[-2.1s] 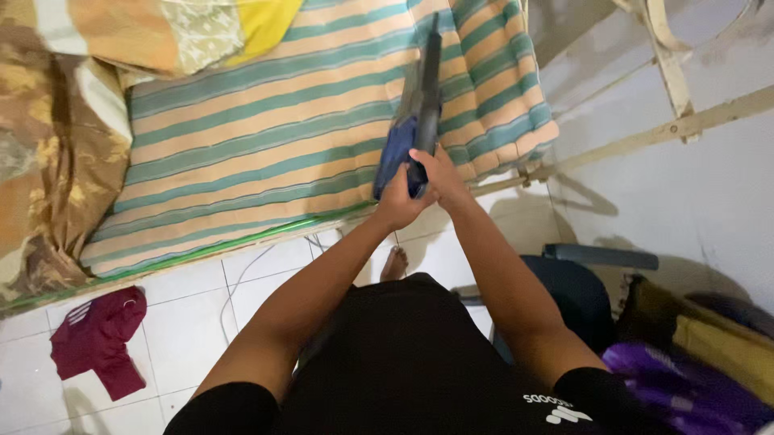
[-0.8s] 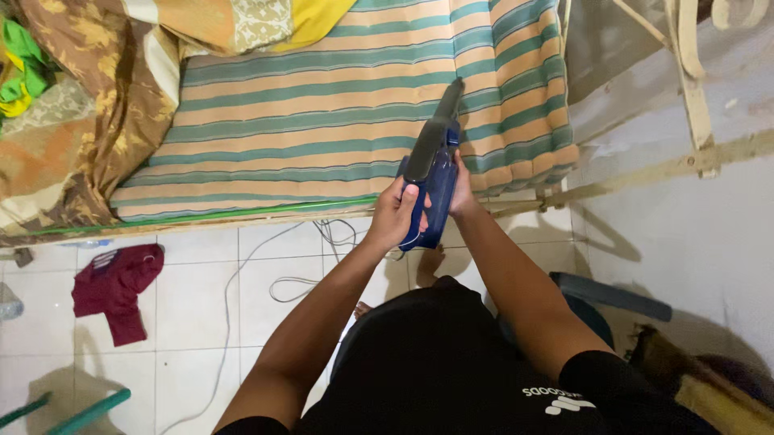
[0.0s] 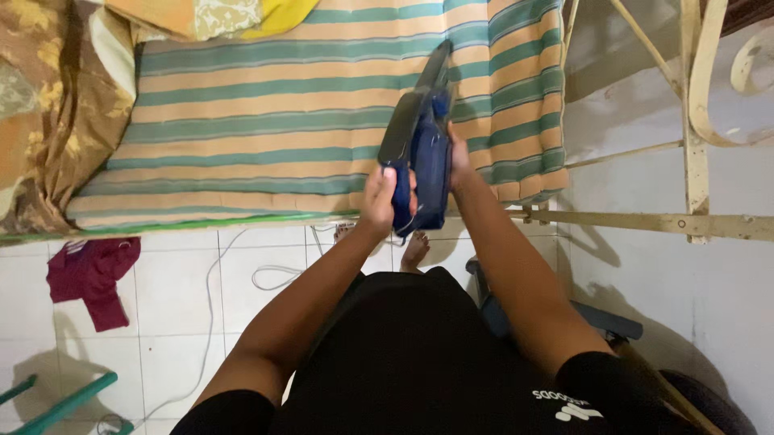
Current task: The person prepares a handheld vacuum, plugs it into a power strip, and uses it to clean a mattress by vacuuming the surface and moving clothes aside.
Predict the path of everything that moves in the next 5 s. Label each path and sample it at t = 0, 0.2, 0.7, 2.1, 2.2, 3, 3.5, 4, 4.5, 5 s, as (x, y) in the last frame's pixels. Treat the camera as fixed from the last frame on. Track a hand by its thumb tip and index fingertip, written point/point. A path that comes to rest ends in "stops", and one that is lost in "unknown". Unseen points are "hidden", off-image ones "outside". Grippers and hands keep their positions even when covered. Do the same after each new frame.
blue handheld vacuum: (423, 143) (428, 157) (467, 114) (485, 114) (487, 113) (486, 110) (487, 93) (481, 104) (472, 121) (514, 94)
left hand: (394, 172)/(405, 176) (412, 194)/(407, 194) (457, 141)/(449, 149) (487, 134)/(481, 140) (486, 131)/(484, 137) (495, 114)/(484, 132) (497, 35)/(500, 82) (488, 117)/(484, 149) (488, 128)/(490, 166) (509, 82)/(523, 114)
right hand: (450, 122)/(419, 131) (458, 137)/(426, 143) (493, 99)/(464, 106) (508, 104)/(481, 108) (509, 106)/(481, 110) (510, 101)/(483, 105) (510, 75)/(492, 91) (517, 81)/(483, 86) (491, 96)/(485, 105) (503, 56)/(505, 65)

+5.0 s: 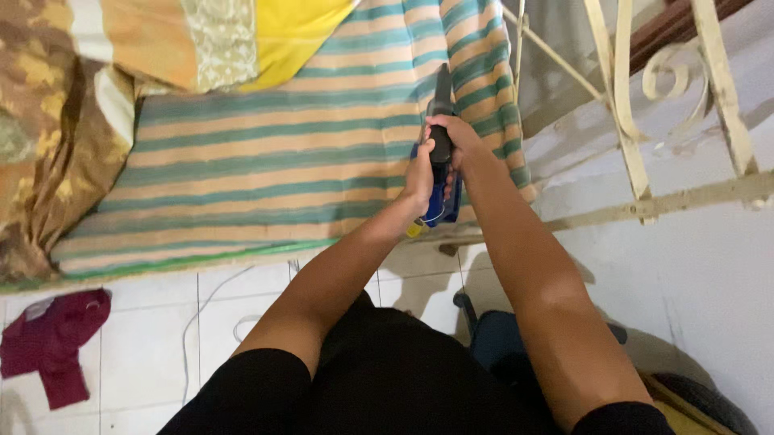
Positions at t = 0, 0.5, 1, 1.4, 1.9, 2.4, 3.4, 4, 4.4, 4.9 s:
blue handheld vacuum: (440, 147) (459, 60) (441, 92) (428, 121) (425, 158) (431, 92) (418, 3) (415, 25) (423, 29) (452, 45)
left hand: (431, 137)/(448, 164) (460, 21)/(477, 58) (454, 96)/(458, 103) (433, 118)/(443, 143) (428, 163)/(439, 192) (423, 90)/(436, 114) outside/(419, 6) (412, 38)/(424, 54) (421, 14)/(432, 42) (458, 43)/(467, 44)
right hand: (430, 116)/(432, 124) (457, 18)/(456, 32) (446, 52)/(446, 61) (436, 86)/(431, 100) (431, 126)/(427, 139) (428, 66)/(426, 81) outside/(408, 2) (412, 11)/(410, 24) (428, 11)/(424, 25) (449, 10)/(446, 24)

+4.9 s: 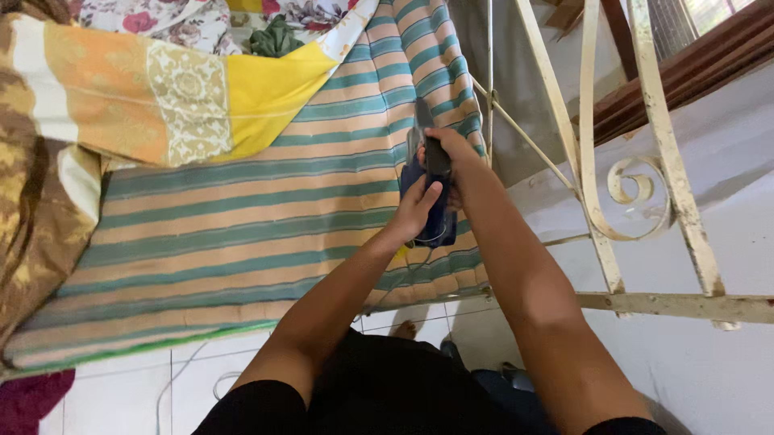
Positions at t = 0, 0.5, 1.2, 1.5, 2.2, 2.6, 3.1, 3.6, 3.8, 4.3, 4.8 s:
blue handheld vacuum: (432, 169) (441, 187) (426, 144) (429, 152) (441, 212) (444, 208) (437, 169) (431, 149) (428, 137) (417, 96) (395, 38)
left hand: (438, 182)/(447, 178) (448, 212)/(452, 209) (437, 167)/(438, 156) (437, 172)/(441, 164) (448, 240)/(453, 236) (455, 237)/(456, 231) (458, 197)/(454, 199) (452, 165)/(449, 174) (447, 161)/(444, 172) (435, 115)/(433, 123) (406, 42)/(406, 52)
right hand: (426, 129)/(424, 140) (428, 154)/(425, 167) (419, 115)/(417, 129) (421, 121)/(418, 133) (429, 169)/(425, 181) (430, 175)/(429, 187) (420, 149)/(419, 162) (419, 126)/(416, 138) (414, 121)/(412, 131) (405, 76)/(403, 91) (381, 17)/(381, 28)

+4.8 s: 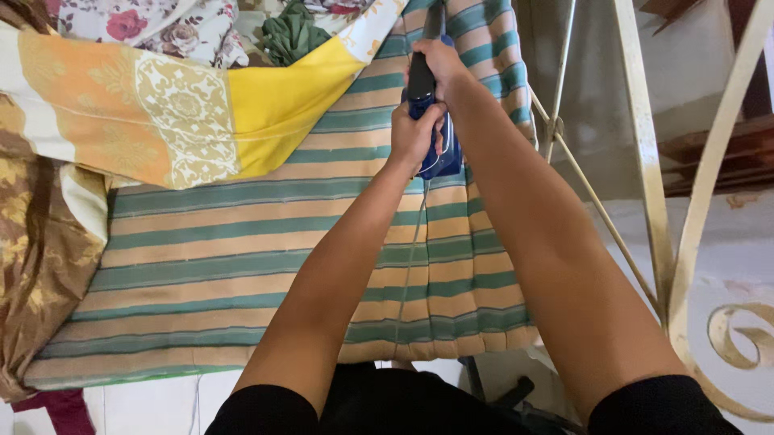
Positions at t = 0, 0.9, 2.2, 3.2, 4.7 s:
blue handheld vacuum: (429, 85) (440, 55) (451, 112) (453, 6) (488, 282)
left hand: (443, 106)/(442, 118) (424, 27)/(446, 71) (440, 114)/(458, 140) outside/(460, 14) (489, 313)/(503, 330)
right hand: (415, 44)/(414, 58) (438, 4)/(431, 18) (446, 76)/(435, 94) outside (483, 229)/(472, 246)

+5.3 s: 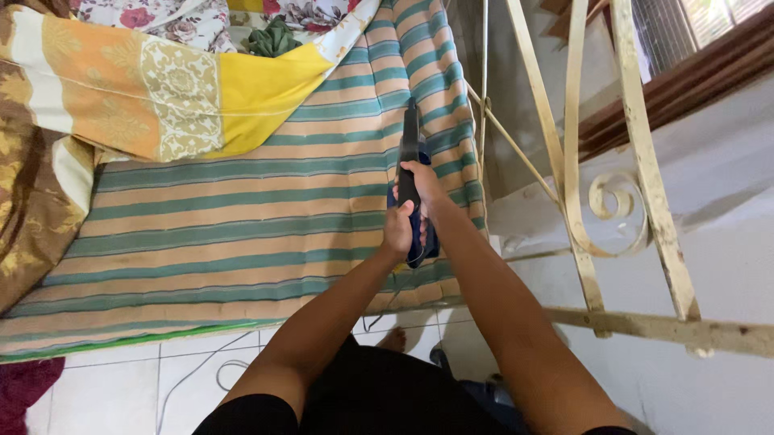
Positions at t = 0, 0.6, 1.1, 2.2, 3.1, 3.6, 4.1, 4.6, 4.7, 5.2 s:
blue handheld vacuum: (411, 184) (415, 86) (413, 18) (405, 80) (431, 73) (407, 24) outside outside outside outside
left hand: (409, 200)/(420, 218) (419, 93)/(429, 112) (416, 5)/(423, 27) (399, 89)/(405, 104) (430, 86)/(440, 102) (396, 37)/(410, 53) outside outside outside outside
right hand: (404, 162)/(399, 177) (410, 69)/(406, 87) outside/(406, 15) (403, 59)/(399, 72) (424, 55)/(419, 71) (395, 3)/(392, 17) outside outside outside outside

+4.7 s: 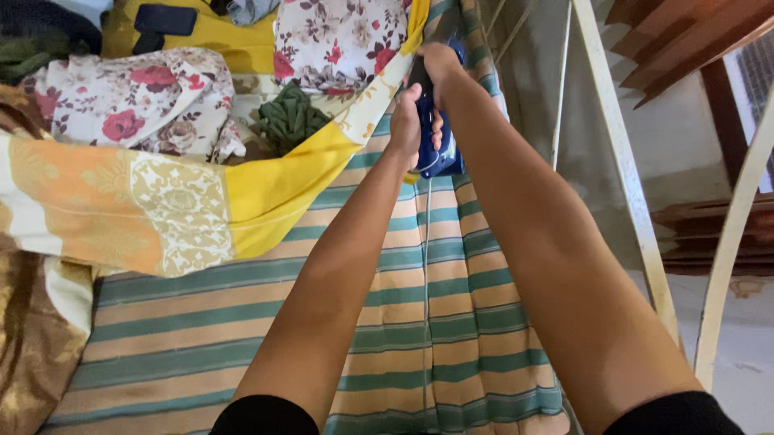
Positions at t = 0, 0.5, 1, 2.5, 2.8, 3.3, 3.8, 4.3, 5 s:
blue handheld vacuum: (433, 92) (457, 99) (477, 134) (459, 253) (475, 267) (542, 378) outside outside outside
left hand: (413, 82)/(432, 110) (445, 105)/(459, 129) (472, 117)/(492, 154) (421, 253)/(452, 285) (459, 279)/(484, 303) (583, 425)/outside outside outside outside
right hand: (418, 46)/(412, 57) (445, 59)/(440, 76) (473, 82)/(465, 96) (444, 208)/(437, 224) (469, 228)/(458, 241) (577, 348)/(549, 349) (578, 412)/(554, 417) (541, 412)/(513, 419) outside

